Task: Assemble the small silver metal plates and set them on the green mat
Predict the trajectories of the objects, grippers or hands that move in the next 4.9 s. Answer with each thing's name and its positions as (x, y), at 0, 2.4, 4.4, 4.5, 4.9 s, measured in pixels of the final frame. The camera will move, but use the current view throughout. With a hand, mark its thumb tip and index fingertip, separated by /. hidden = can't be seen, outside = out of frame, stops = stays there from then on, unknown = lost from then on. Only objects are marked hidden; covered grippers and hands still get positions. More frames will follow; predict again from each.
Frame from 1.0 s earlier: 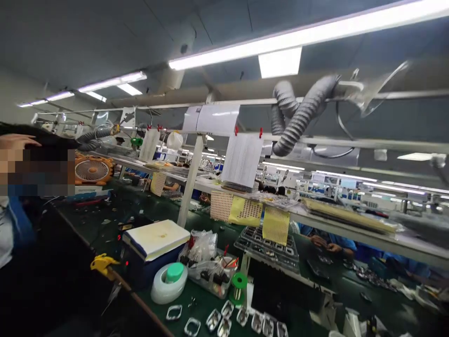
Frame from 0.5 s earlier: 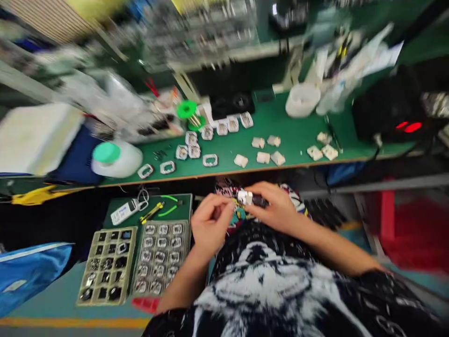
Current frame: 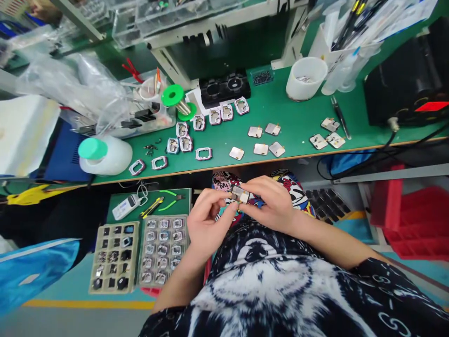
small silver metal plate: (240, 195) (270, 180) hidden (244, 189) (254, 191)
left hand: (235, 204)/(232, 196) (242, 190)/(239, 194) (151, 153)/(154, 156) (184, 170)/(186, 173) (244, 197)/(244, 186)
right hand: (239, 205)/(240, 188) (265, 194)/(264, 183) unknown

